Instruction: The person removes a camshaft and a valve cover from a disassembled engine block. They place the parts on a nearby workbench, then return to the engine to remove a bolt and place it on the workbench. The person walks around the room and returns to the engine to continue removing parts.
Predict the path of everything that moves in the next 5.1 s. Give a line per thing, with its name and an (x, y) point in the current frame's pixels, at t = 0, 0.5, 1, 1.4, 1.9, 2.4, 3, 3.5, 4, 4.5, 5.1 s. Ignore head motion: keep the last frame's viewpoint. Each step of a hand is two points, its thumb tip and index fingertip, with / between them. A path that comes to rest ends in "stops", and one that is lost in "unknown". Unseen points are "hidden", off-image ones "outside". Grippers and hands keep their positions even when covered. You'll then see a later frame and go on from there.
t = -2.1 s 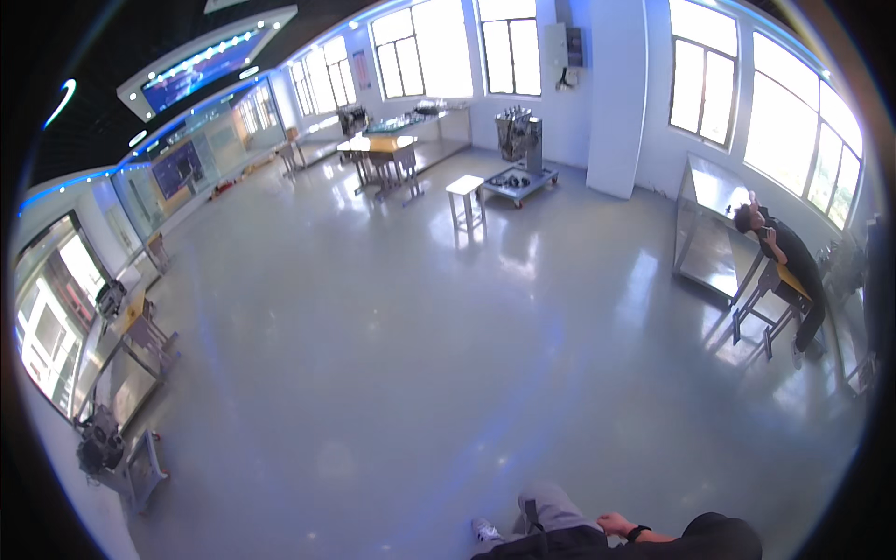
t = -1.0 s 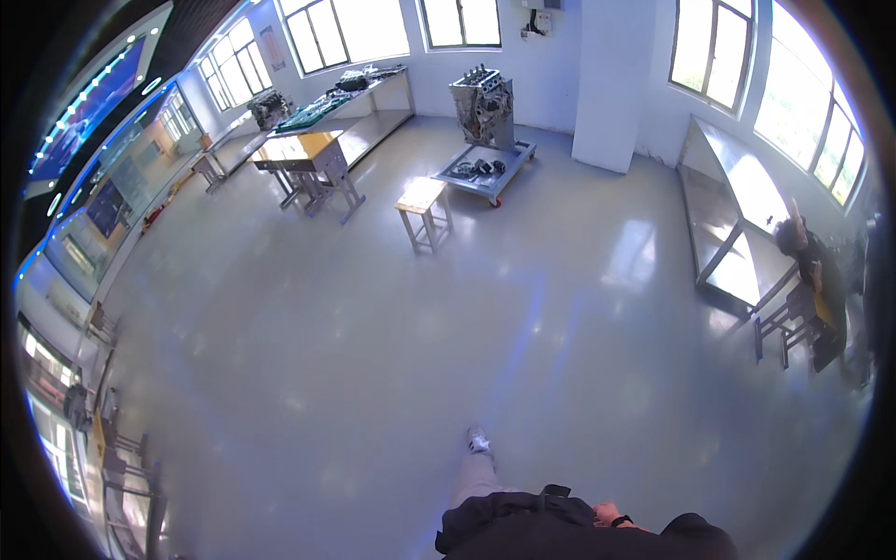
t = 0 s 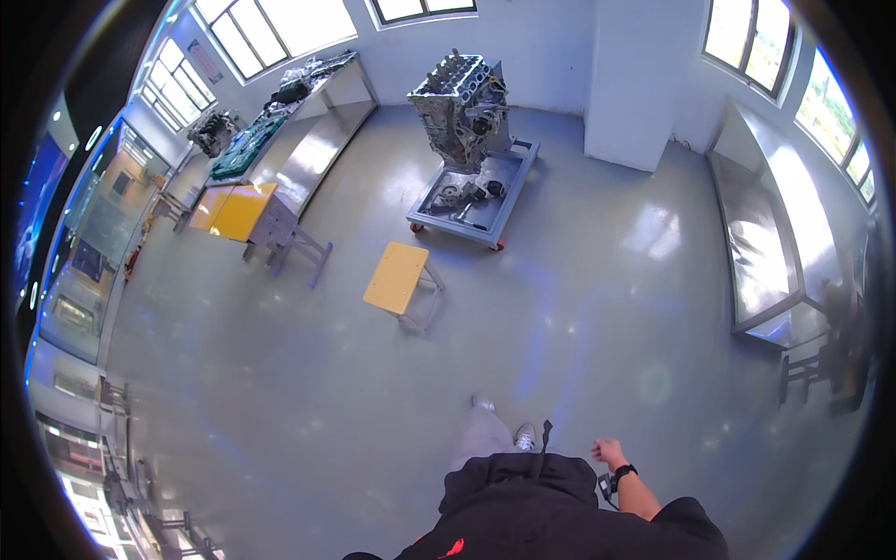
small metal rocker arm: hidden hidden hidden (448, 78) (445, 75) (426, 91) (414, 110) (419, 110) (424, 101) (434, 102) (424, 110)
left hand: (432, 534)/(434, 537) (415, 310)/(416, 311) (438, 145)/(437, 145) (447, 85)/(446, 83) (444, 82)/(445, 78) (425, 97)/(425, 93) (415, 114)/(412, 112) (419, 113)/(417, 111) (425, 102)/(424, 100) (433, 104)/(432, 101) (423, 109)/(421, 107)
right hand: (600, 441)/(596, 444) (574, 321)/(571, 327) (568, 259)/(565, 264) (571, 175)/(569, 181) (527, 214)/(524, 219) (528, 187)/(526, 193) (514, 171)/(514, 178) (519, 169)/(519, 176) (512, 178)/(511, 185) (494, 90)/(496, 91) (455, 93)/(457, 92)

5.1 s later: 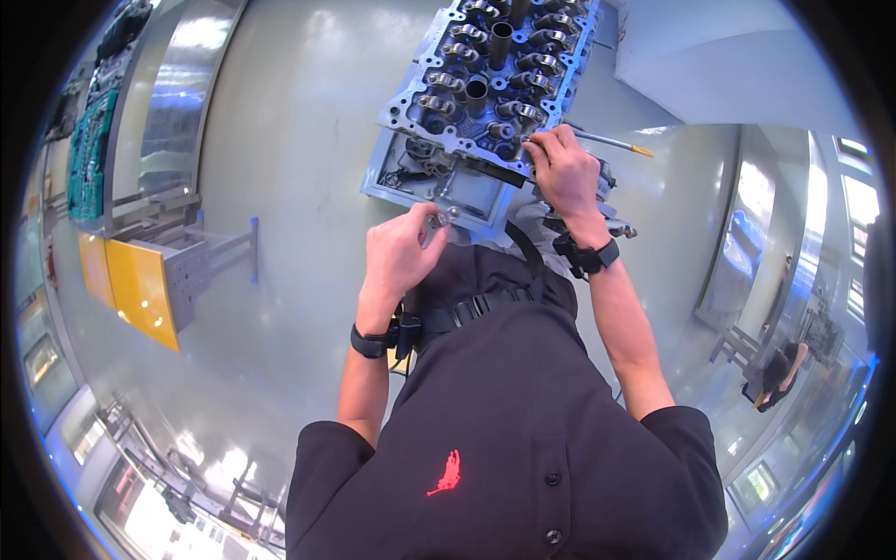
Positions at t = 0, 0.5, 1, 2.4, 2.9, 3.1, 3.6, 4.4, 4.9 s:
small metal rocker arm: (444, 217) (441, 210) (436, 216) (516, 128) (514, 122) (509, 126) (509, 126) (516, 120) (527, 126)
left hand: (446, 228)/(438, 215) (441, 222)/(435, 209) (437, 227)/(431, 214) (517, 137)/(520, 122) (517, 133)/(522, 117) (504, 148)/(503, 140) (428, 204)/(432, 208) (528, 141)/(533, 133) (529, 131)/(532, 122)
right hand: (533, 148)/(539, 144) (550, 153)/(560, 158) (537, 155)/(543, 149) (574, 254)/(578, 265) (571, 251)/(572, 254) (568, 250)/(565, 253) (567, 260)/(554, 249) (632, 298)/(627, 291) (637, 316)/(634, 311)

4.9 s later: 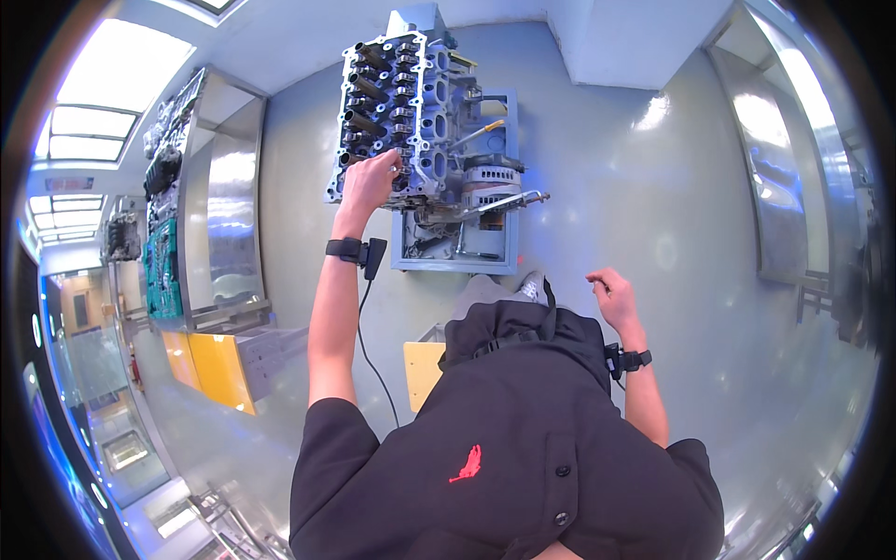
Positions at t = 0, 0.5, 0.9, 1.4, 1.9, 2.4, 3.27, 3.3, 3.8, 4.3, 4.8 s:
socket wrench with extension bar: (461, 245) (461, 245) (461, 245) (461, 245) (458, 252) (471, 264) (462, 284) (461, 285) (446, 269) (300, 291) (229, 312)
short chrome socket: hidden hidden hidden hidden hidden hidden (460, 279) (460, 279) (439, 264) (294, 298) (227, 319)
left hand: (400, 173)/(398, 166) (392, 320)/(398, 326) (416, 403)/(428, 412) (354, 314)/(358, 304) (388, 353)/(387, 349) (387, 360)/(387, 356) (379, 341)/(380, 338) (378, 340)/(380, 337) (351, 318)/(355, 315) (287, 296)/(290, 290) (233, 319)/(236, 319)
right hand: (600, 283)/(594, 279) (596, 305)/(588, 313) (585, 319)/(582, 333) (441, 265)/(446, 272) (465, 266)/(464, 256) (473, 269)/(475, 261) (465, 302)/(471, 304) (466, 304)/(472, 303) (451, 277)/(453, 276) (303, 292)/(311, 292) (218, 313)/(226, 309)

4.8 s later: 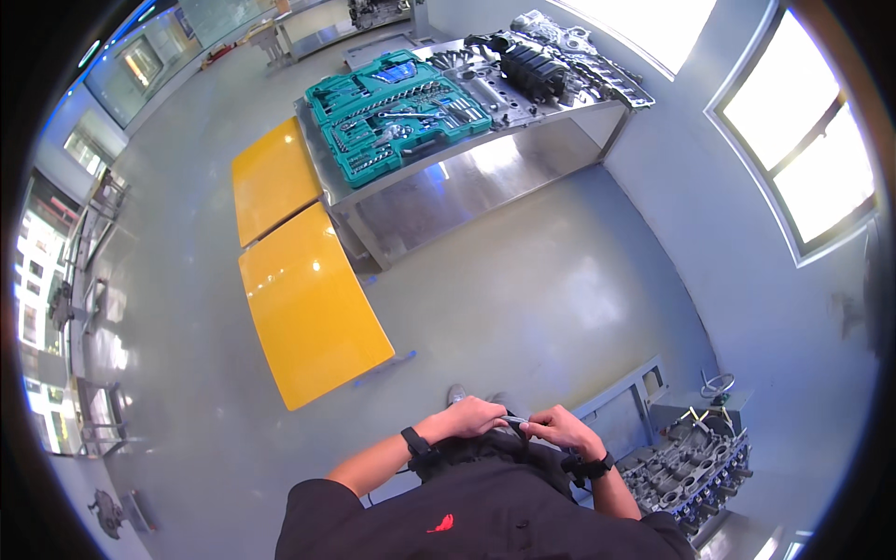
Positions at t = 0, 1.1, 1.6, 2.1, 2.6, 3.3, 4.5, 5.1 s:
socket wrench with extension bar: (524, 427) (513, 191) (563, 127) (516, 151) (514, 162) (523, 169) (552, 225) (575, 289)
short chrome socket: (504, 417) (493, 152) (380, 96) (403, 100) (390, 107) (350, 117) hidden hidden
left hand: (507, 425)/(501, 420) (495, 164)/(484, 160) (381, 89)/(382, 91) (402, 97)/(406, 100) (396, 107)/(392, 105) (354, 118)/(350, 119) (455, 86)/(452, 85) (540, 82)/(542, 87)
right hand: (529, 426)/(537, 434) (517, 150)/(529, 157) (548, 101)/(561, 102) (507, 121)/(519, 125) (503, 130)/(515, 134) (511, 140)/(522, 144) (554, 205)/(551, 215) (554, 316)/(555, 319)

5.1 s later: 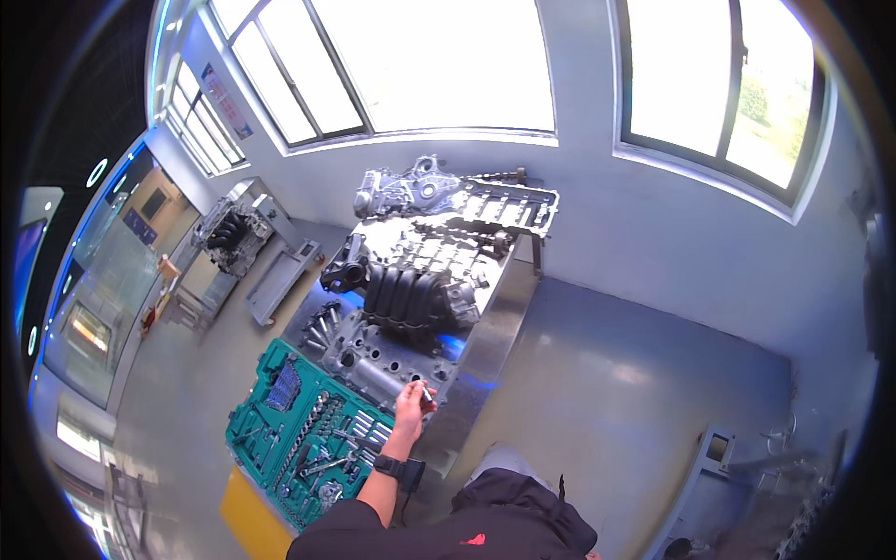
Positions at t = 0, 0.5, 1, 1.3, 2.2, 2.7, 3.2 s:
socket wrench with extension bar: (596, 522) (638, 528) outside outside outside (679, 556) hidden
chrome socket: (426, 393) (648, 348) (831, 421) hidden hidden hidden hidden
left hand: (420, 385)/(426, 386) (651, 355)/(648, 353) (830, 424)/(828, 425) unknown
right hand: (587, 544)/(590, 543) (623, 537)/(629, 535) outside (621, 536)/(619, 534) outside (679, 553)/(676, 550) (694, 544)/(694, 542)

